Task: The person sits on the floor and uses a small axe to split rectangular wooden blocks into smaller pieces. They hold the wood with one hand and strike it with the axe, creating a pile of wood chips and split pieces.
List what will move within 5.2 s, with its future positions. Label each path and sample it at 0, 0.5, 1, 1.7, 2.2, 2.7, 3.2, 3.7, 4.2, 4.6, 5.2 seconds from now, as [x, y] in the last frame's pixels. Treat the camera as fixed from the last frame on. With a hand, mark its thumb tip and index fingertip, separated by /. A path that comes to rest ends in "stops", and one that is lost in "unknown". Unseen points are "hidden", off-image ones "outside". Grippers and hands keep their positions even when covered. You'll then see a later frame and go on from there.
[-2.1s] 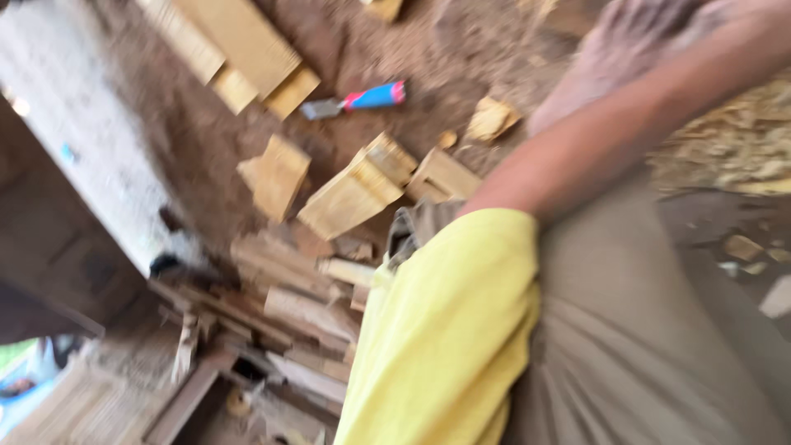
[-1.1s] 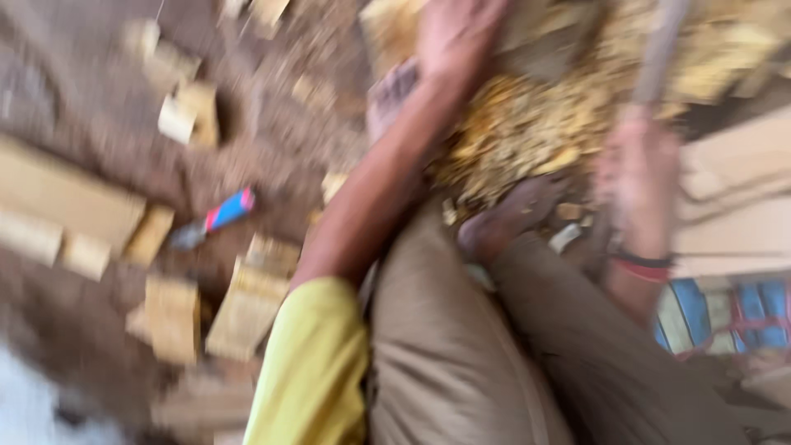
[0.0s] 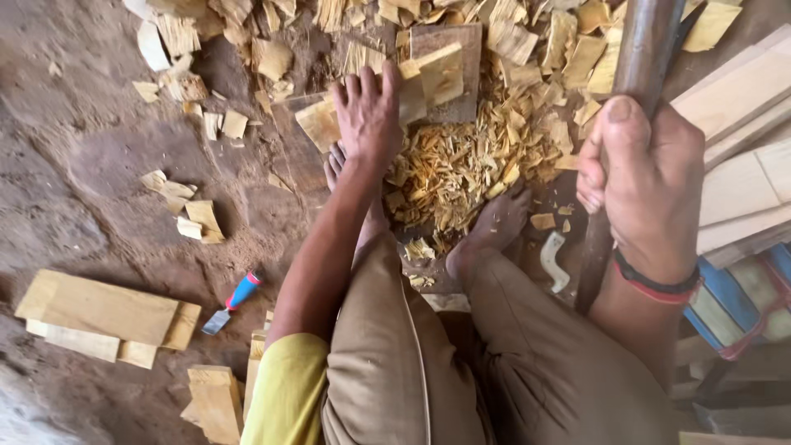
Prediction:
small axe with wooden handle: [645, 62] [574, 78] [496, 105] [529, 85] [468, 136] [503, 104] [458, 132] [507, 96] [487, 95] [498, 80] [477, 88]
rectangular notched wooden block: [381, 96] [379, 97] [376, 105] [375, 100] [367, 105] [374, 100] [353, 84] [375, 90] stops
left hand: [377, 123]/[386, 62] [370, 120]/[385, 57] [376, 119]/[380, 57] [372, 121]/[374, 65] [369, 120]/[370, 66] [366, 120]/[371, 62] [357, 116]/[345, 63] [365, 99]/[370, 55] [359, 112]/[365, 60] [357, 114]/[362, 59] [356, 116]/[362, 67]
right hand: [608, 123]/[587, 156] [568, 133]/[554, 159] [503, 154]/[498, 171] [535, 146]/[527, 166] [471, 172]/[474, 195] [500, 154]/[500, 178] [467, 182]/[466, 194] [509, 152]/[505, 164] [481, 136]/[477, 151] [499, 117]/[496, 139] [479, 124]/[482, 150]

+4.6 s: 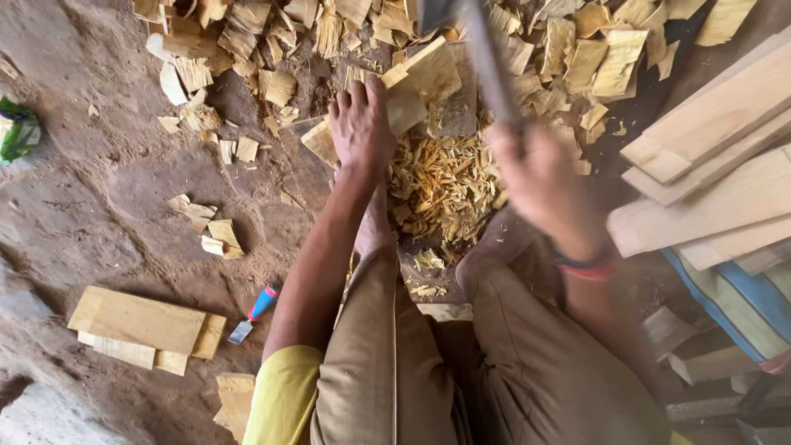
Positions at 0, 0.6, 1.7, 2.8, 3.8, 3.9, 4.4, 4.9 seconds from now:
small axe with wooden handle: [497, 87] [476, 96] [540, 82] [590, 79] [482, 124] [499, 116] [453, 142] [475, 141]
rectangular notched wooden block: [383, 105] [382, 107] [384, 108] [381, 109] [377, 113] [380, 110] [372, 118] [368, 88]
left hand: [366, 126]/[367, 72] [365, 129]/[369, 80] [365, 134]/[368, 80] [367, 135]/[367, 86] [366, 138]/[364, 84] [367, 137]/[366, 86] [366, 138]/[362, 77] [382, 122]/[349, 49]
right hand: [499, 125]/[499, 147] [480, 133]/[486, 159] [510, 119]/[510, 146] [561, 122]/[555, 143] [475, 158]/[477, 173] [497, 157]/[496, 171] [459, 177]/[473, 199] [475, 187]/[479, 202]

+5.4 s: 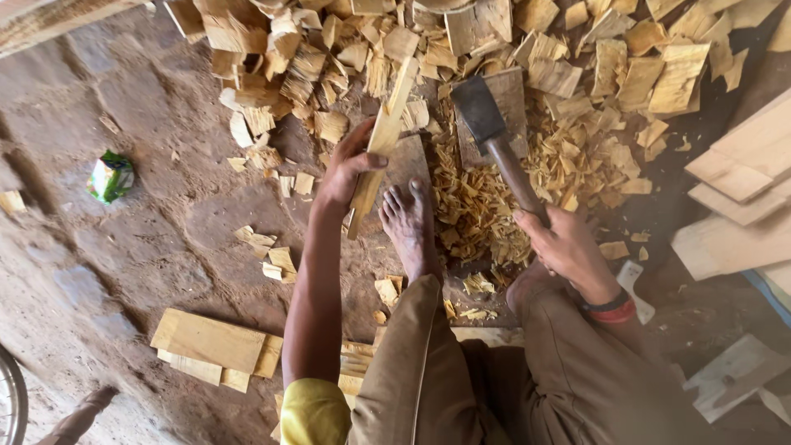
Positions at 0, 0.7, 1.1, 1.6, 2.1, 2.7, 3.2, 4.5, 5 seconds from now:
small axe with wooden handle: [512, 173] [542, 160] [541, 157] [569, 134] [540, 120] [565, 97] [529, 111] [572, 82] [518, 127]
rectangular notched wooden block: [382, 146] [400, 118] [415, 135] [435, 137] [434, 138] [437, 135] [434, 137] [433, 134] [430, 142]
left hand: [385, 169]/[375, 115] [415, 148]/[397, 91] [416, 149]/[415, 116] [431, 148]/[431, 117] [428, 153]/[426, 109] [423, 156]/[427, 105] [425, 149]/[425, 97] [424, 161]/[426, 108] [419, 160]/[424, 112]
right hand: [520, 216]/[529, 235] [551, 201]/[548, 222] [550, 200]/[547, 220] [576, 182]/[570, 204] [553, 164]/[546, 177] [578, 149]/[574, 170] [537, 148]/[538, 170] [586, 146]/[579, 164] [534, 164]/[536, 180]

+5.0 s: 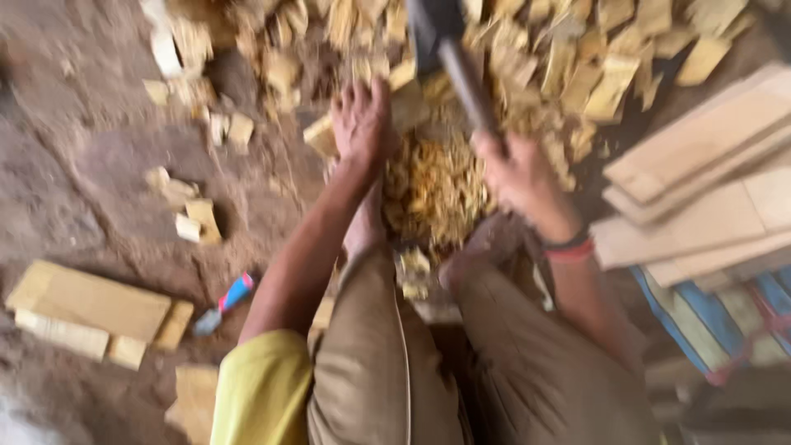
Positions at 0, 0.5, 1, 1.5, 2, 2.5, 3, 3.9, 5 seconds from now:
small axe with wooden handle: [473, 99] [475, 104] [586, 58] [586, 50] [506, 86] [472, 131] [466, 115] [481, 142] [484, 147]
rectangular notched wooden block: [381, 109] [379, 106] [382, 100] [382, 102] [381, 105] [374, 114] [374, 110] [376, 72] [381, 102]
left hand: [367, 126]/[379, 76] [372, 130]/[375, 79] [367, 131]/[373, 79] [369, 128]/[376, 78] [365, 124]/[375, 80] [360, 131]/[369, 79] [360, 131]/[367, 81] [386, 94]/[384, 47] [374, 114]/[393, 59]
right hand: [483, 137]/[481, 154] [486, 121]/[490, 156] [553, 82]/[544, 126] [566, 93]/[553, 120] [523, 116]/[516, 141] [475, 159]/[475, 178] [471, 146]/[473, 172] [477, 178]/[480, 198] [481, 187]/[480, 199]

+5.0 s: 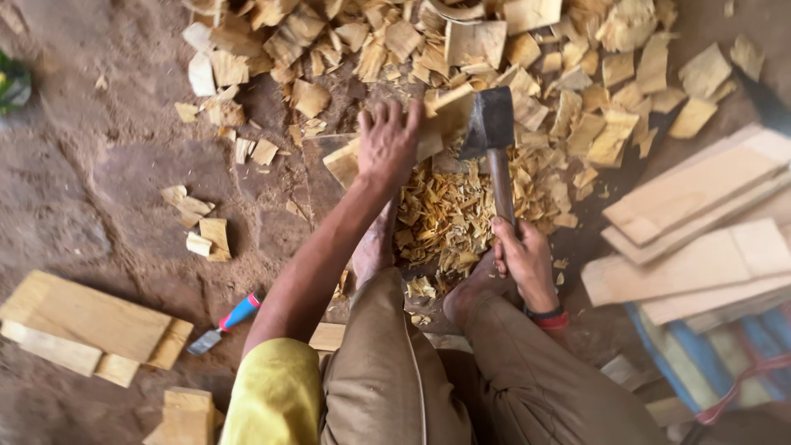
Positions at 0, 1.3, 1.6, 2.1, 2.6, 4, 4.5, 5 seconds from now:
small axe with wooden handle: [501, 185] [556, 110] [544, 105] [517, 130] [510, 137] [541, 120] [510, 165] [511, 147]
left hand: [393, 147]/[416, 97] [394, 140]/[414, 102] [394, 138]/[424, 81] [402, 146]/[421, 88] [402, 155]/[417, 88] [401, 150]/[423, 82] [402, 143]/[420, 90] [400, 148]/[417, 99]
right hand: [497, 223]/[494, 234] [550, 159]/[544, 180] [547, 159]/[539, 171] [521, 172]/[522, 194] [515, 170]/[518, 191] [543, 168]/[541, 185] [514, 192]/[516, 207] [512, 178]/[513, 197]

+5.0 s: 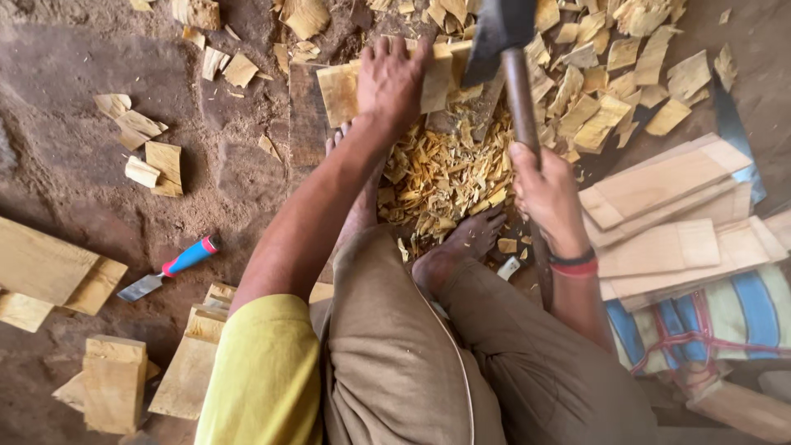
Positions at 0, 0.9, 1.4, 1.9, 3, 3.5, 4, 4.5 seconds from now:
small axe with wooden handle: [522, 111] [600, 88] [528, 93] [512, 126] [506, 128] [522, 146] [529, 147] [514, 148]
left hand: [394, 95]/[421, 43] [388, 93]/[423, 37] [392, 90]/[428, 23] [395, 93]/[430, 25] [388, 83]/[428, 22] [429, 90]/[441, 76] [455, 94]/[451, 91] [436, 95]/[444, 91]
right hand: [517, 144]/[512, 163] [577, 139]/[568, 161] [525, 143]/[521, 167] [511, 163]/[508, 178] [505, 162]/[508, 182] [515, 186]/[508, 203] [518, 184]/[511, 203] [503, 188]/[497, 205]

